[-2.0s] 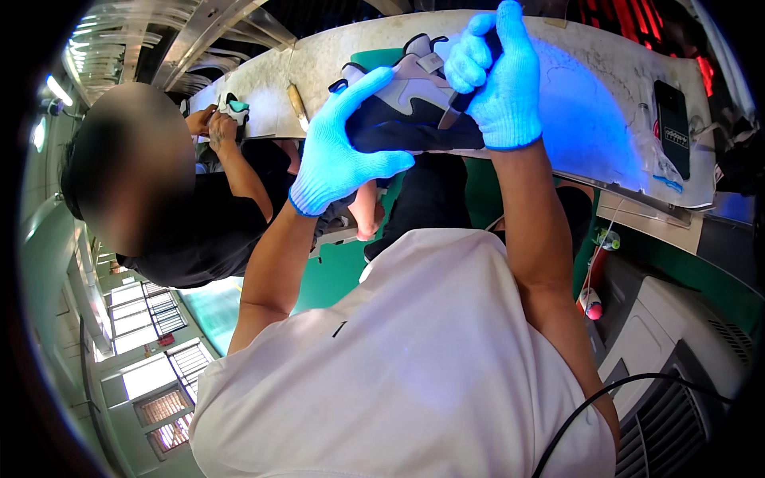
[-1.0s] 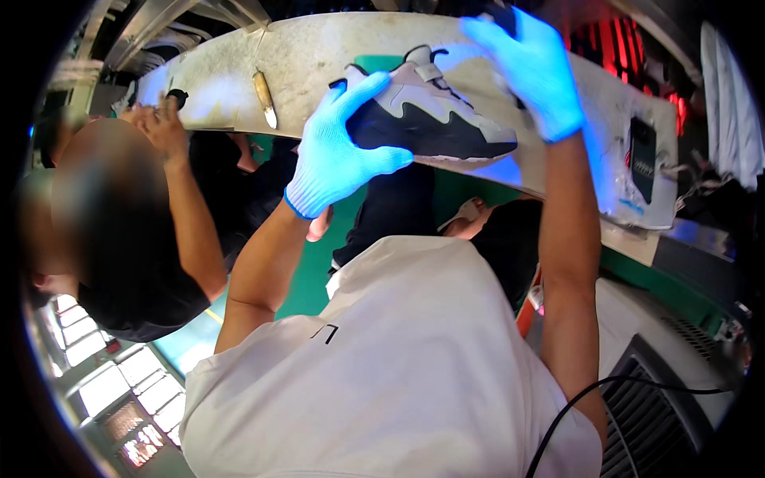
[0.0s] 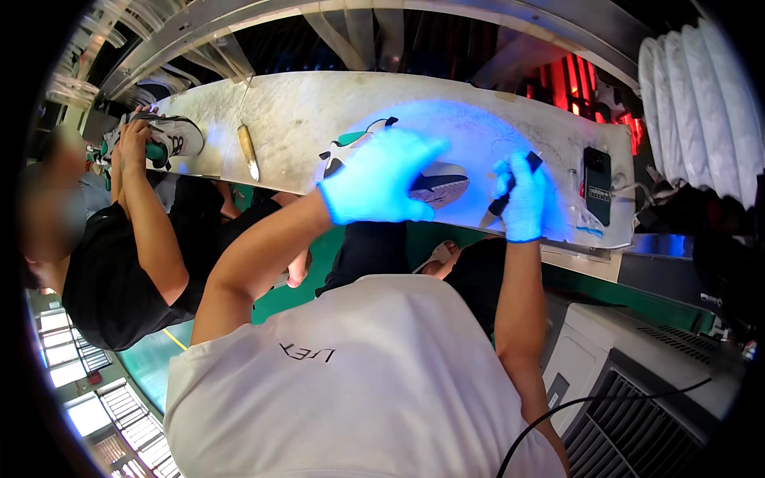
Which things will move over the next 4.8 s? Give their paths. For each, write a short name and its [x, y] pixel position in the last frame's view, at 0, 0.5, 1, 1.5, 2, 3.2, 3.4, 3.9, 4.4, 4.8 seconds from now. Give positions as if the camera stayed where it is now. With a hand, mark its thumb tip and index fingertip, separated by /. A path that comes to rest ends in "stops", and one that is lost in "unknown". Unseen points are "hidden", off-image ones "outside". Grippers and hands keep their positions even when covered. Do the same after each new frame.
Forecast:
grey and black sneaker with sole on green last: [400, 170] [409, 168] [418, 177] [414, 180] [410, 178] [413, 180] [416, 180] [410, 190] [408, 182] [412, 180]
black-handled knife: [510, 189] [492, 152] [485, 159] [477, 173] [453, 168] [478, 169] [520, 169] [518, 181] stops
left hand: [424, 195]/[434, 142] [343, 184]/[362, 146] [403, 212]/[420, 119] [413, 215]/[432, 131] [419, 215]/[429, 132] [420, 215]/[426, 135] [418, 223]/[424, 142] [413, 234]/[418, 159] [412, 224]/[421, 154] [388, 218]/[383, 142]
right hand: [509, 150]/[502, 154] [459, 144]/[461, 144] [450, 149]/[461, 149] [531, 121]/[494, 132] [517, 122]/[475, 136] [514, 115]/[499, 129] [513, 155]/[539, 134] [443, 231]/[440, 194] [429, 217]/[447, 179] [420, 219]/[457, 171]

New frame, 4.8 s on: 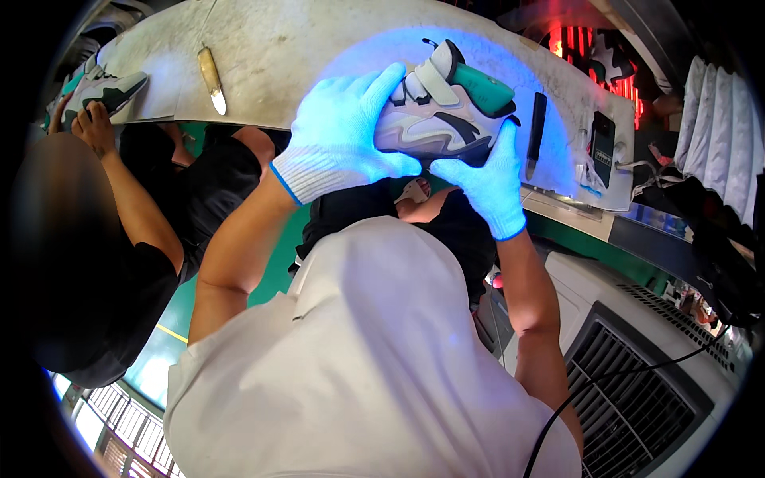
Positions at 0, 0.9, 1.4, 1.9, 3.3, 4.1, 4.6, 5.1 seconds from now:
grey and black sneaker with sole on green last: [430, 117] [420, 139] [413, 135] [415, 138] [419, 146] [403, 85] [435, 123] [424, 78]
black-handled knife: [535, 134] [535, 134] [529, 112] [492, 153] [433, 97] [518, 100] [518, 100] [515, 84]
left hand: [399, 160]/[404, 68] [420, 180]/[417, 101] [418, 172]/[410, 105] [414, 173]/[409, 110] [409, 152]/[416, 113] [316, 50]/[348, 43] [413, 91]/[382, 33] [378, 101]/[350, 55]
right hand: [435, 163]/[477, 113] [463, 182]/[448, 134] [512, 102]/[547, 89] [499, 128]/[483, 123] [408, 98]/[405, 108] [428, 136]/[445, 86] [445, 176]/[473, 116] [503, 75]/[537, 59]

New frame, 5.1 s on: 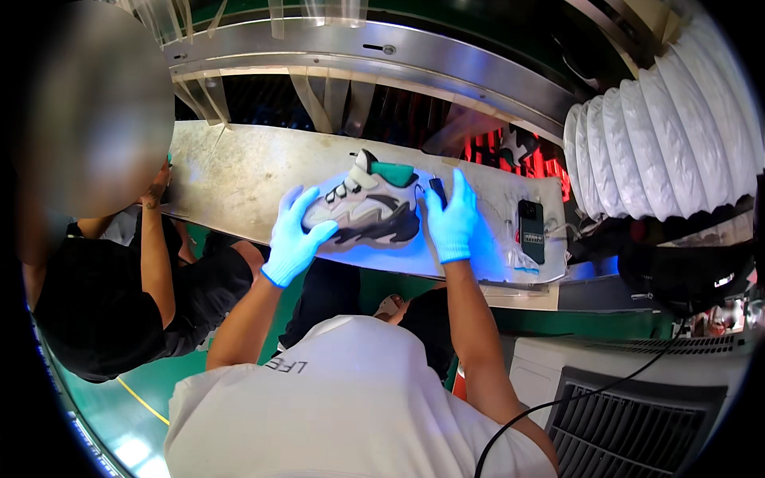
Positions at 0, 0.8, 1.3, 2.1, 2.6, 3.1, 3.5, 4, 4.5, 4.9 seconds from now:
grey and black sneaker with sole on green last: [365, 206] [371, 187] [370, 189] outside hidden hidden hidden hidden hidden hidden
black-handled knife: [439, 197] [416, 230] [442, 233] [455, 243] stops
grey and black sneaker upper on green last: [516, 146] [516, 146] [516, 146] [516, 146] [516, 146] [516, 146] [495, 149] [504, 140] [460, 116] [362, 124]
left hand: [333, 225]/[314, 191] [348, 211]/[346, 164] [348, 214]/[344, 171] [326, 227]/[304, 188] [342, 227]/[330, 203] [336, 221]/[326, 203] [332, 222]/[321, 202] [334, 225]/[324, 204] [335, 225]/[324, 200] [317, 231]/[316, 205]
right hand: [428, 193]/[455, 172] [407, 227]/[411, 222] [429, 229]/[443, 224] [538, 52]/[556, 36] [549, 32]/[573, 36] [530, 21]/[538, 13] [496, 141]/[516, 135] [514, 115]/[524, 111] [479, 106]/[479, 105] [570, 130]/[579, 125]

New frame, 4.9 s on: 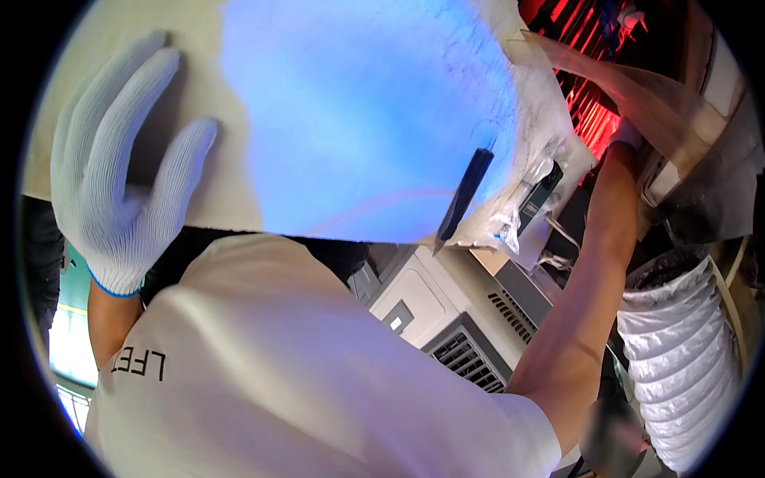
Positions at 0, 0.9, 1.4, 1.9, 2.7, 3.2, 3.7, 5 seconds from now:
black-handled knife: [464, 197] [464, 197] [464, 197] [464, 197] [464, 197] [482, 135] [482, 134] [501, 195]
grey sneaker upper on green last: hidden hidden hidden hidden [428, 71] [398, 109] stops
left hand: [166, 122]/[163, 57] [206, 131]/[172, 73] [205, 129]/[169, 81] [208, 143]/[182, 92] [402, 215]/[432, 121] unknown
right hand: [625, 105]/[633, 108] [533, 108]/[546, 106] [537, 106]/[547, 103] [624, 65]/[630, 58] [529, 199]/[525, 170] [464, 132]/[492, 124] [465, 142]/[486, 139] [414, 233]/[462, 221]

